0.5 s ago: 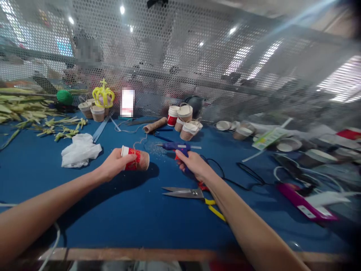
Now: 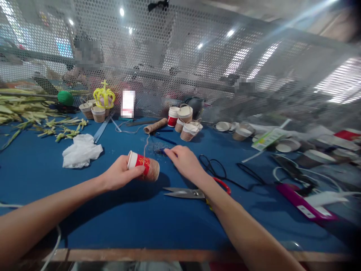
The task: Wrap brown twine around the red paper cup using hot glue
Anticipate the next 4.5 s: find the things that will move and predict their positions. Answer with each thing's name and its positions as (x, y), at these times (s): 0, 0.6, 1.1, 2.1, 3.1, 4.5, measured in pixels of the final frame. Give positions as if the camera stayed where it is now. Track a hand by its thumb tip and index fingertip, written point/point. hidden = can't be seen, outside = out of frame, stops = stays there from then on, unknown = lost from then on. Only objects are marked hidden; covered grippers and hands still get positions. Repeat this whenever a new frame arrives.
red paper cup wrapped in twine: (144, 166) (145, 175) (145, 180) (147, 178) (139, 166) (141, 160)
brown twine strand: (146, 145) (157, 158) (155, 162) (156, 158) (141, 145) (141, 145)
left hand: (147, 168)/(149, 171) (147, 169)/(144, 173) (147, 173)/(144, 176) (149, 176)/(148, 179) (142, 159)/(144, 161) (144, 159)/(149, 159)
right hand: (165, 150)/(164, 158) (158, 152)/(156, 154) (155, 154)/(155, 158) (152, 158)/(153, 164) (157, 152)/(155, 157) (154, 156)/(157, 147)

